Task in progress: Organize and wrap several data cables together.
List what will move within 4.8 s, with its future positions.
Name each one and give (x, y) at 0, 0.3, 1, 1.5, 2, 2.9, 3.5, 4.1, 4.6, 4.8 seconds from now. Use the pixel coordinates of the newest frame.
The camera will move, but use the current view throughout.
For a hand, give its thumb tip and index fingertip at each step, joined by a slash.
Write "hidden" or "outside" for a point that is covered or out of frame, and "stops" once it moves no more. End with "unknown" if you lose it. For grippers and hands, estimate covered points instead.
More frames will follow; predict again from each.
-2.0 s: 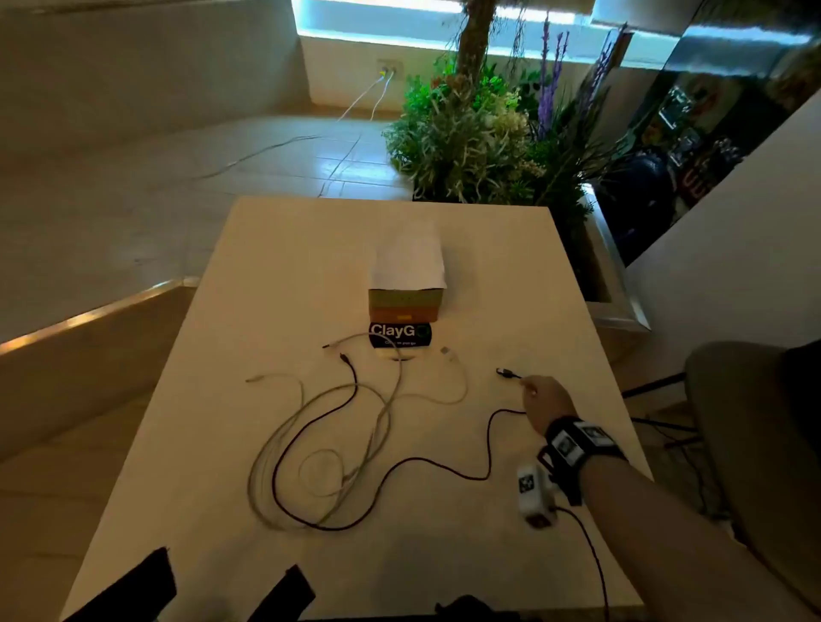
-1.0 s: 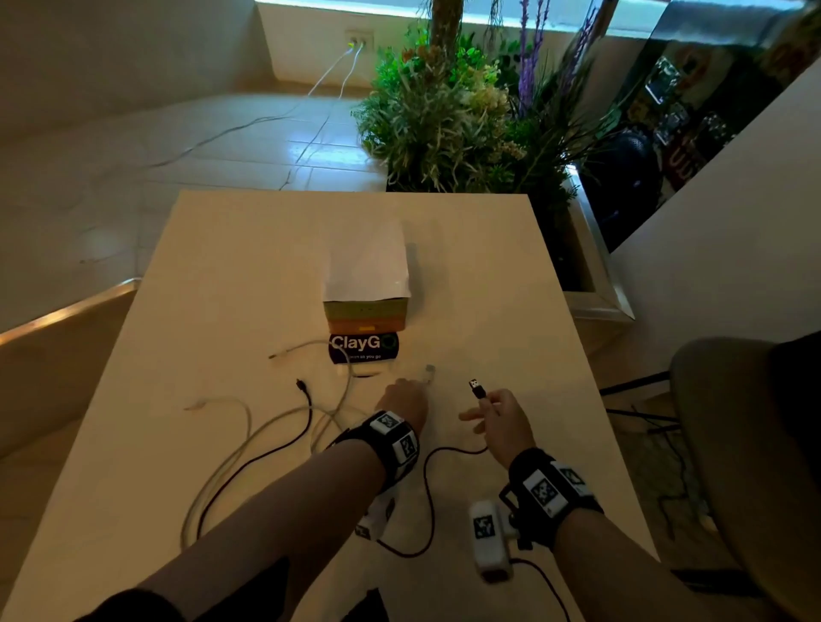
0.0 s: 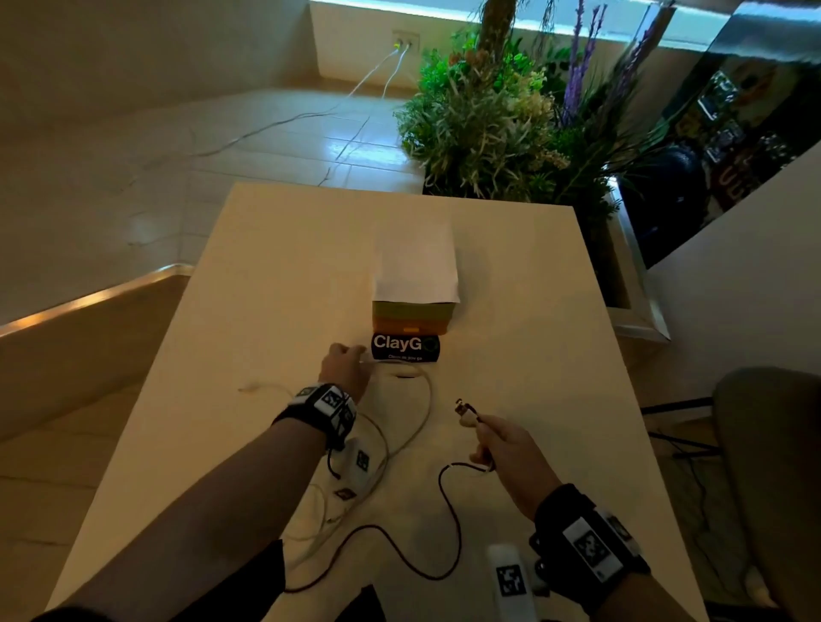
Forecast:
bunch of black and white data cables: (404, 462) (414, 453) (418, 439) (389, 375) (356, 337) (308, 398) (338, 419) (310, 377) (294, 416) (309, 413)
left hand: (365, 367)/(360, 350) (378, 363)/(375, 358) (424, 348)/(464, 339) (339, 258)/(357, 309) (158, 181)/(155, 247) (204, 218)/(223, 286) (217, 219)/(224, 288) outside (109, 189)/(114, 263) (242, 236)/(260, 300)
right hand: (481, 423)/(461, 421) (481, 411)/(467, 424) (432, 328)/(422, 335) (409, 400)/(401, 404) (522, 340)/(509, 357) (299, 399)/(296, 359) (378, 416)/(372, 421) (505, 381)/(498, 377) (557, 341)/(534, 325) (424, 351)/(399, 315)

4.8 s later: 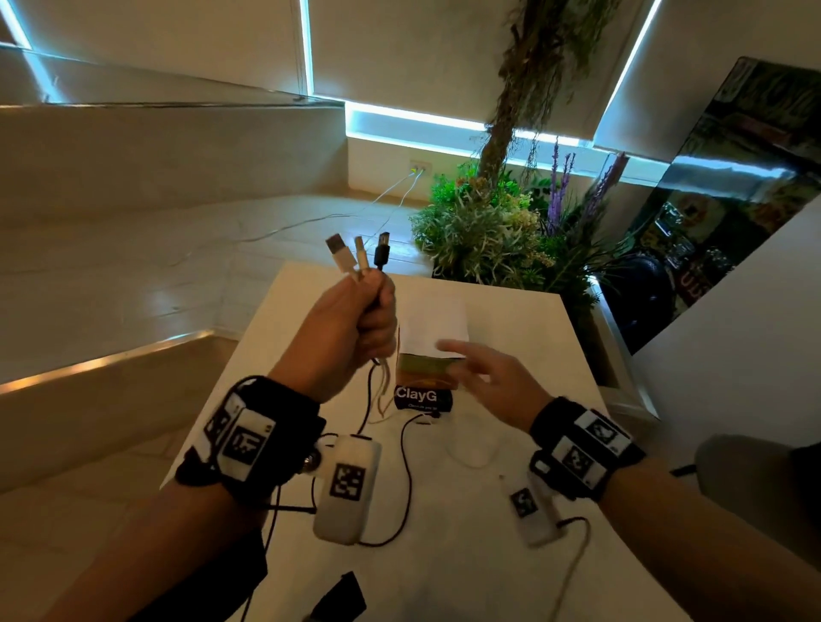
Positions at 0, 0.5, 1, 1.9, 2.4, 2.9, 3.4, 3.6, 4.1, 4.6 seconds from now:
bunch of black and white data cables: (382, 398) (412, 416) (408, 407) (418, 410) (408, 388) (404, 444) (391, 383) (412, 410) (405, 394) (401, 408)
left hand: (376, 273)/(385, 305) (394, 345)/(379, 375) (398, 401)/(394, 399) (413, 424)/(411, 438) (394, 338)/(409, 361) (420, 477)/(415, 490) (378, 322)/(394, 351) (432, 371)/(417, 403) (416, 404)/(409, 422) (393, 344)/(407, 381)
right hand: (454, 372)/(437, 346) (417, 413)/(425, 436) (415, 420)/(415, 437) (430, 408)/(441, 421) (427, 411)/(416, 404) (428, 421)/(450, 436) (415, 445)/(410, 454) (437, 442)/(436, 444) (439, 409)/(446, 419) (422, 462)/(413, 460)

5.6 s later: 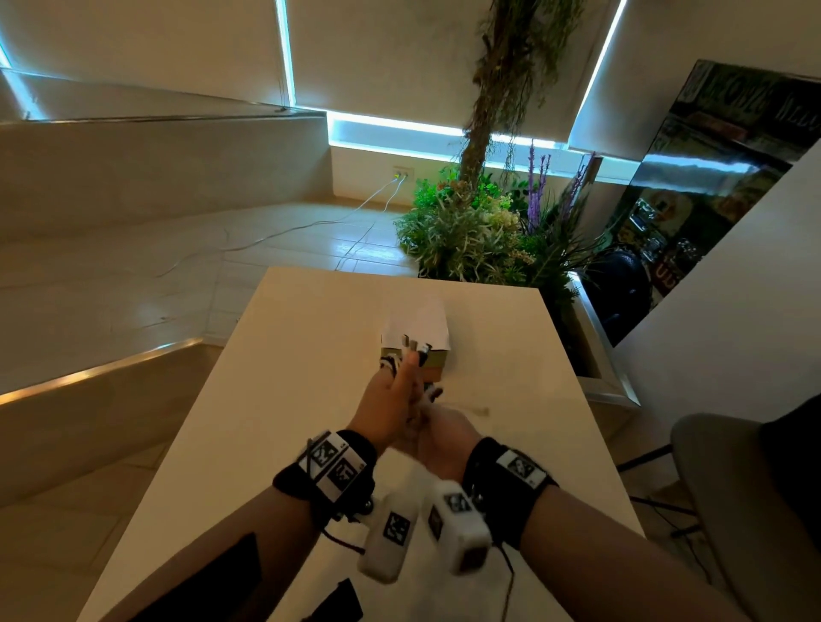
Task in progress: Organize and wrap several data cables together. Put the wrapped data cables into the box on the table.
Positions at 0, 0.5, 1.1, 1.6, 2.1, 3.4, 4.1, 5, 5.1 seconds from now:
bunch of black and white data cables: (410, 378) (424, 385) (416, 393) (408, 398) (431, 383) (458, 411) (418, 400) (411, 384) (411, 384)
orange-red box drawer: (432, 375) (432, 375) (432, 375) (432, 375) (432, 375) (415, 381) stops
left hand: (413, 352)/(410, 389) (409, 352)/(408, 390) (397, 347)/(398, 384) (408, 352)/(398, 386) (439, 352)/(441, 390) (413, 431)/(424, 432) (430, 410)/(420, 379) (415, 413)/(420, 394) (413, 419)/(417, 407)
right hand: (407, 396)/(383, 401) (415, 361)/(392, 384) (412, 367)/(390, 376) (417, 390)/(396, 381) (437, 380)/(429, 384) (468, 408)/(463, 403) (420, 393)/(419, 391) (422, 410)/(421, 411) (424, 419)/(423, 410)

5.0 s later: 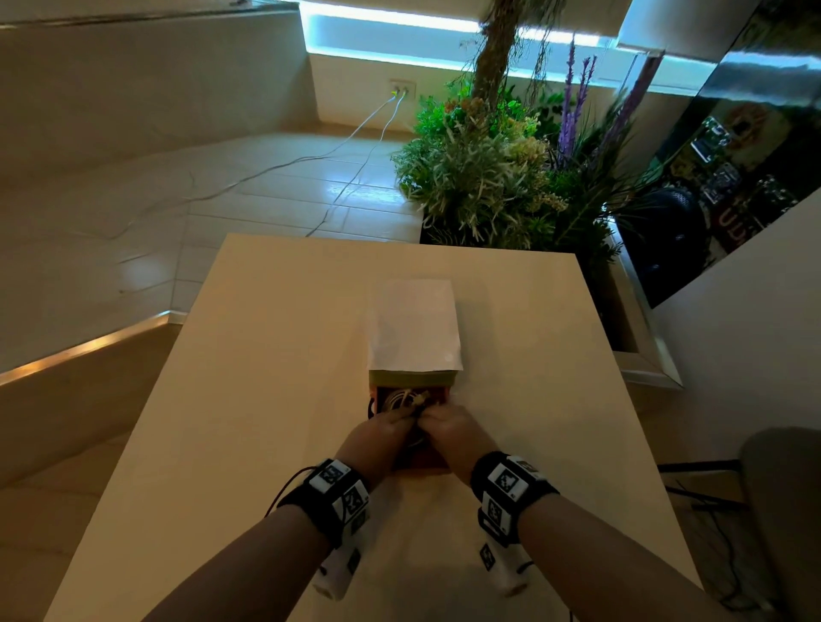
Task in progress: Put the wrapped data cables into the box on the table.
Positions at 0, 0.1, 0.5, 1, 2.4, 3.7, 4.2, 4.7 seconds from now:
orange-red box drawer: (410, 430) (410, 430) (410, 430) (410, 430) (409, 421) (411, 404) (409, 412) (410, 414)
left hand: (413, 452)/(421, 422) (411, 461)/(416, 440) (419, 472)/(425, 467) (414, 480)/(414, 482) (408, 449)/(420, 407) (413, 422)/(408, 422) (387, 441)/(402, 437) (405, 454)/(406, 440)
right hand: (423, 452)/(422, 450) (426, 461)/(425, 449) (421, 451)/(427, 444) (427, 460)/(427, 462) (412, 453)/(414, 417) (428, 401)/(423, 406) (419, 427)/(412, 413) (445, 403)/(439, 406)

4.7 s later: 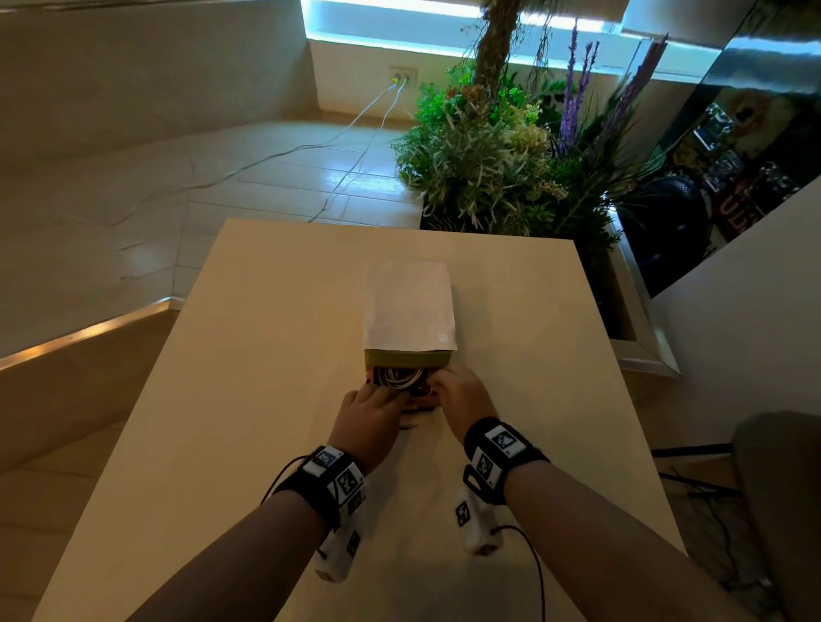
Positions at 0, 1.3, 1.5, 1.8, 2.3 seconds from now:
orange-red box drawer: (404, 391) (408, 383) (409, 379) stops
left hand: (400, 431)/(401, 419) (389, 405)/(396, 398) (396, 389)/(400, 389) (394, 386)/(406, 382) (406, 403)/(410, 374)
right hand: (440, 383)/(434, 386) (433, 389)/(425, 387) (430, 394)/(419, 384) (429, 390)/(414, 376) (431, 405)/(418, 381)

